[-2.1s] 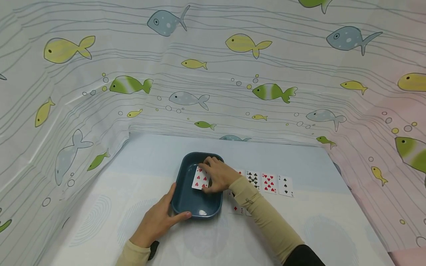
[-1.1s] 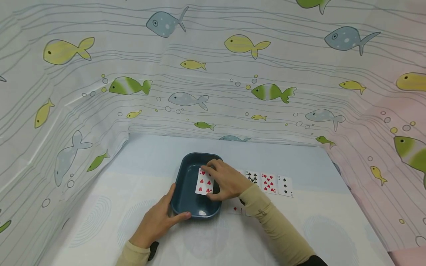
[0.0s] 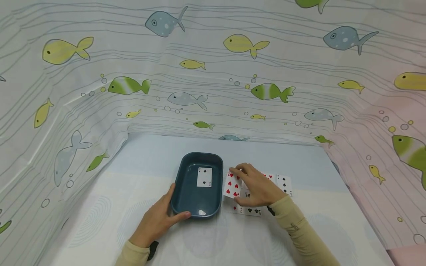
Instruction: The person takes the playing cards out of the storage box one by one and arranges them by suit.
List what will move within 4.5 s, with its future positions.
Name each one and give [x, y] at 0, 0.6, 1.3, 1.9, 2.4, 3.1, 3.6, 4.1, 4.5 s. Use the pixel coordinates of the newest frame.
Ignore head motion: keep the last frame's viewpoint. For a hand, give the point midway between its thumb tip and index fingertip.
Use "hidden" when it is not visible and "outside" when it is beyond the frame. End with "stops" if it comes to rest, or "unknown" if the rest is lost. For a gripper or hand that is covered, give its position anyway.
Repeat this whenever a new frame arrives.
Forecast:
six of hearts playing card: [233, 185] [256, 195] [272, 205] [270, 206] [270, 202] stops
right hand: [229, 185] [252, 195] [267, 206] [265, 202] [257, 198] [245, 193] [233, 186] [220, 179] [208, 173]

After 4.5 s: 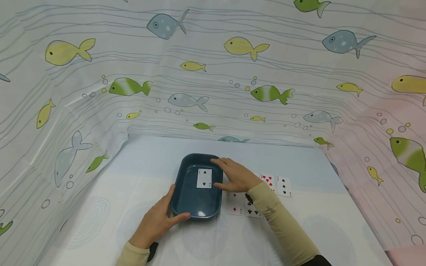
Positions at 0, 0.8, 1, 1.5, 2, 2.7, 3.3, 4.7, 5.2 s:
two of spades playing card: [204, 178] [204, 178] [204, 178] [204, 178] [204, 179] [203, 178] [205, 178] [233, 178] [251, 183]
right hand: [209, 174] [199, 174] [198, 174] [198, 176] [198, 177] [197, 178] [199, 178] [228, 178] [246, 184]

